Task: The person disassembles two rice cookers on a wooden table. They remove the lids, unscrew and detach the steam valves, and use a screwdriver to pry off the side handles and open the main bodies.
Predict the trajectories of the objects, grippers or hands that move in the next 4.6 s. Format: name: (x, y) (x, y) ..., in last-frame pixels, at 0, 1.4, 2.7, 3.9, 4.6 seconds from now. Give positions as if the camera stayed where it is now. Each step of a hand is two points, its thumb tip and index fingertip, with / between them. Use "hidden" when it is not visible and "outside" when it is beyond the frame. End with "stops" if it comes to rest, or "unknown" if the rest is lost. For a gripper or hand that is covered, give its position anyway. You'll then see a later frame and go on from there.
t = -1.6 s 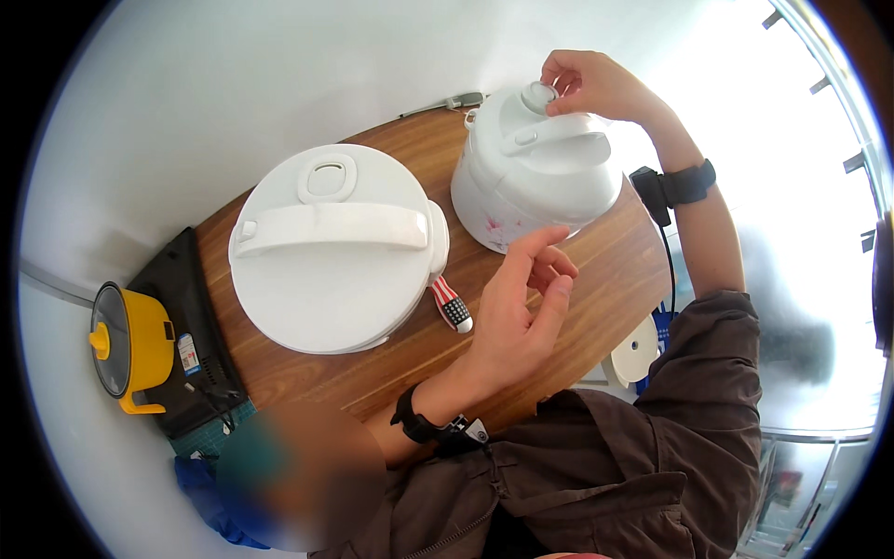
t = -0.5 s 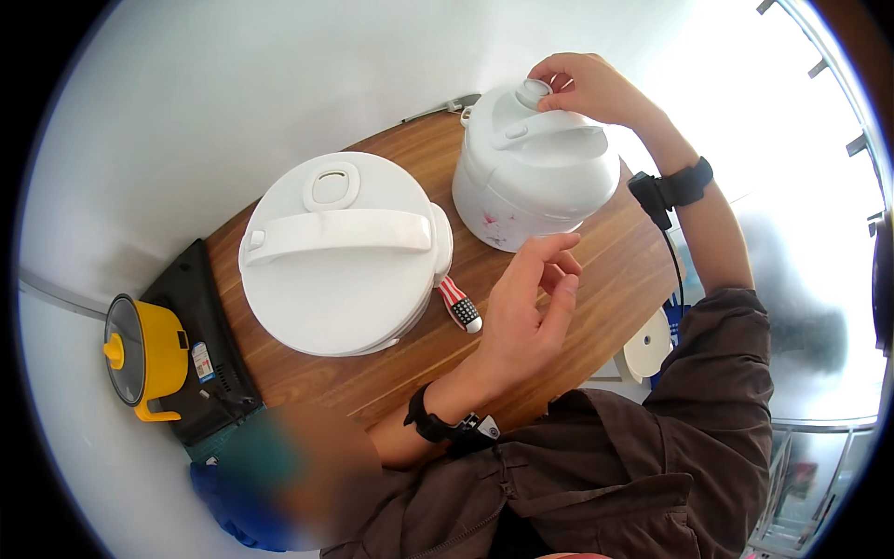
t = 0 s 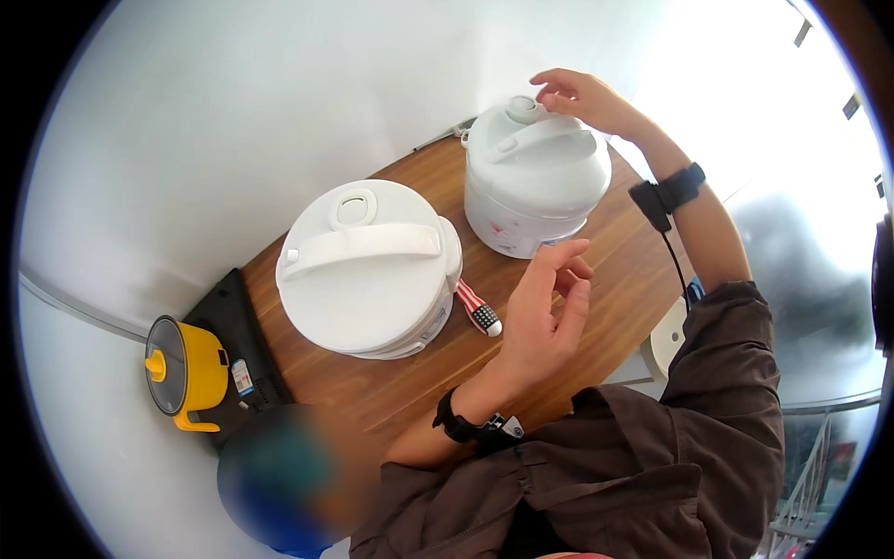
flag-pattern screwdriver: (474, 303) (474, 303) (470, 271) (477, 265) (479, 260)
left hand: (582, 287)/(582, 243) (543, 354)/(559, 335) (431, 336)/(320, 320) (419, 341)/(314, 327) (400, 342)/(301, 333)
right hand: (545, 113)/(536, 86) (492, 104)/(516, 70) (472, 269)/(462, 244) (484, 260)/(466, 243) (485, 260)/(471, 240)

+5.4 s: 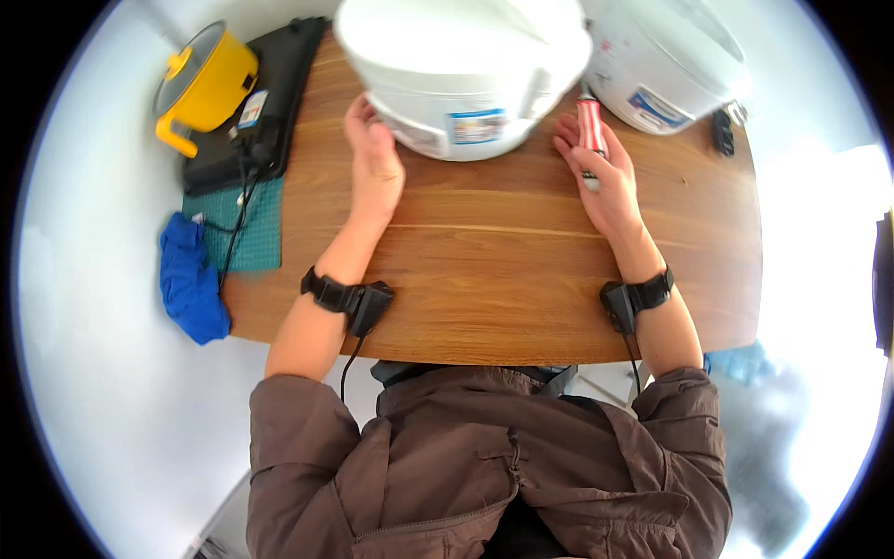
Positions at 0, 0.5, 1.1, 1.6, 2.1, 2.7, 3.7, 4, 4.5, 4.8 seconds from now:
large white rice cooker: (458, 70) (534, 57) (533, 53) (493, 64) (373, 69) (342, 82) (358, 79) (367, 75) (374, 77) (378, 77)
flag-pattern screwdriver: (591, 126) (587, 142) (586, 140) (561, 143) (499, 128) (491, 142) (523, 94) (538, 49) (526, 66) (525, 70)
left hand: (385, 131)/(372, 94) (505, 176)/(434, 114) (403, 113)/(414, 100) (358, 97)/(390, 71) (278, 114)/(305, 90) (272, 120)/(303, 104) (278, 124)/(304, 104) (282, 119)/(311, 97) stops
right hand: (579, 147)/(577, 117) (604, 149)/(600, 114) (603, 146)/(597, 110) (576, 151)/(568, 116) (480, 166)/(492, 122) (450, 188)/(470, 134) (516, 127)/(514, 112) (518, 78)/(517, 74) (522, 88)/(521, 76) (526, 94)/(535, 75)

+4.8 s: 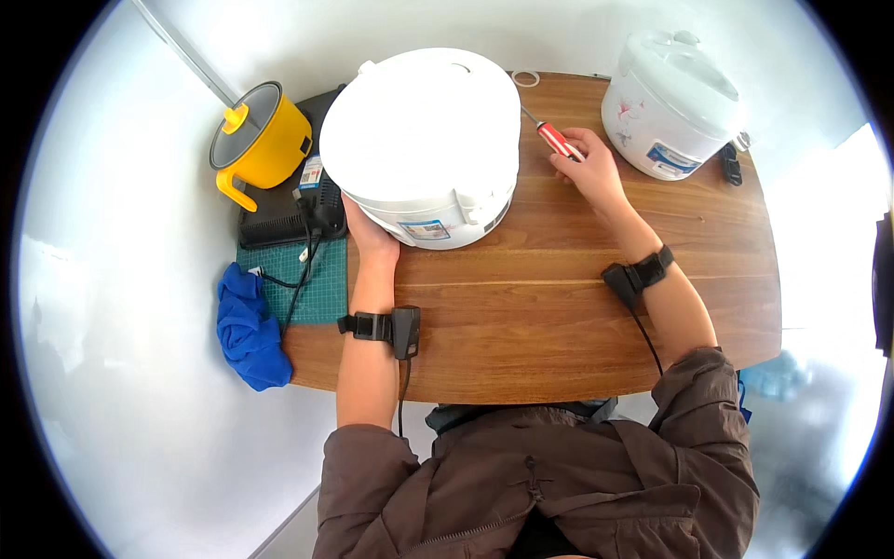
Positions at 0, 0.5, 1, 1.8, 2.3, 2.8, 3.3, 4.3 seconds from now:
large white rice cooker: (422, 147) (421, 140) (429, 132) (426, 134) (434, 137) (434, 138) (449, 140) (443, 147)
flag-pattern screwdriver: (555, 140) (597, 176) (612, 198) (613, 197) (624, 182) (620, 194) (626, 194) (629, 196)
left hand: (342, 184)/(361, 163) (342, 188)/(358, 162) (351, 183)/(364, 161) (349, 183)/(362, 160) (304, 70)/(322, 51) (395, 40)/(401, 52) (405, 32)/(413, 46) (396, 32)/(405, 46)
right hand: (553, 156)/(559, 136) (601, 200)/(602, 179) (629, 221)/(637, 199) (639, 220)/(647, 190) (697, 186)/(666, 169) (643, 223)/(659, 201) (657, 218)/(669, 182) (659, 229)/(677, 181)

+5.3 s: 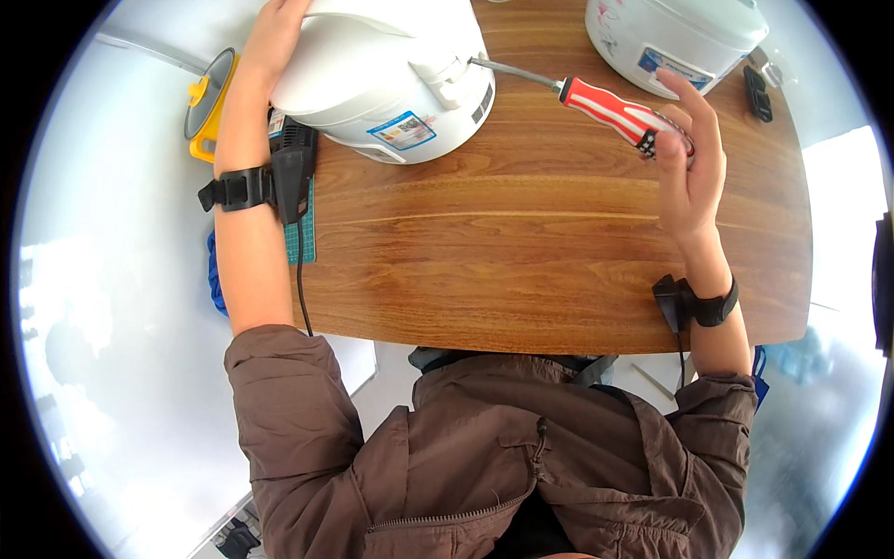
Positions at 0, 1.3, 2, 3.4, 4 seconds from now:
large white rice cooker: (387, 70) (389, 65) (389, 60) (367, 66) (367, 66)
flag-pattern screwdriver: (594, 102) (588, 96) (594, 99) (605, 98) (641, 76)
left hand: outside outside outside (457, 59)/(464, 58) (525, 119)/(536, 114)
right hand: (644, 131)/(669, 75) (635, 109)/(633, 77) (628, 127)/(639, 84) (640, 130)/(657, 95) (676, 99)/(681, 86)

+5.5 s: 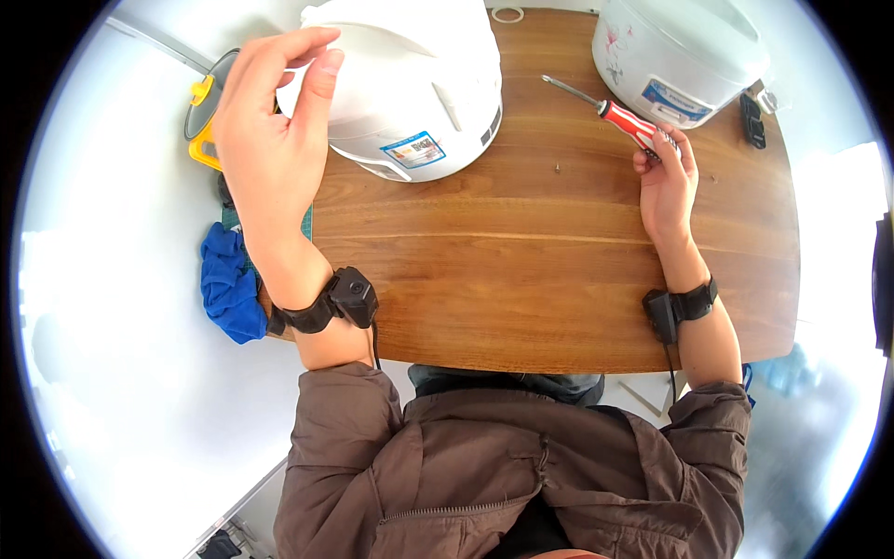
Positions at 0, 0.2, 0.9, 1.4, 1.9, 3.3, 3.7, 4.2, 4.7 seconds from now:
flag-pattern screwdriver: (622, 119) (625, 120) (596, 132) stops
white plastic hinge cover: (489, 81) (489, 81) (489, 81) (489, 81) (489, 81) (493, 108) (491, 100) (497, 103) (503, 102)
left hand: (349, 55)/(340, 38) (366, 45)/(345, 19) (398, 63)/(375, 13) (371, 59)/(374, 11) (379, 53)/(380, 9) (370, 56)/(380, 12) stops
right hand: (660, 134)/(658, 125) (665, 134)/(661, 126) (618, 148)/(632, 139) (617, 160)/(624, 130) (499, 147)/(544, 63) (438, 140)/(509, 70) (443, 133)/(502, 62) (446, 136)/(508, 70) (453, 135)/(511, 70)

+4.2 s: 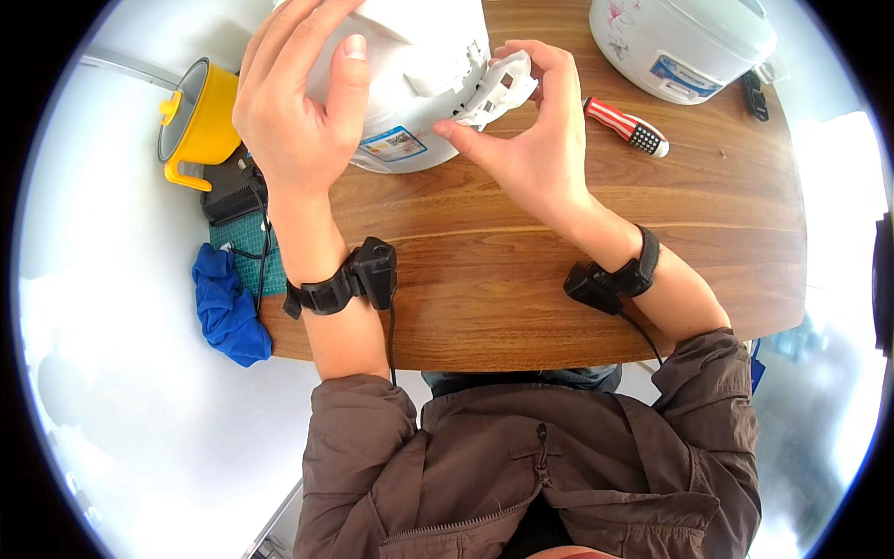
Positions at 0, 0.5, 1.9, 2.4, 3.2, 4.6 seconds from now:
large white rice cooker: (398, 75) (398, 82) (402, 87) (390, 53) stops
flag-pattern screwdriver: (606, 117) (606, 117) hidden (601, 112) (599, 91) (606, 10)
white plastic hinge cover: (501, 88) (507, 86) (531, 165) stops
left hand: (350, 43)/outside (344, 43)/outside (350, 42)/outside (322, 41)/(303, 7) (267, 62)/(262, 42) (226, 63)/(265, 29)
right hand: (445, 128)/(510, 50) (453, 127)/(513, 50) (542, 167)/(526, 120) (608, 113)/(615, 79) (620, 108)/(627, 97) (615, 33)/(627, 28)

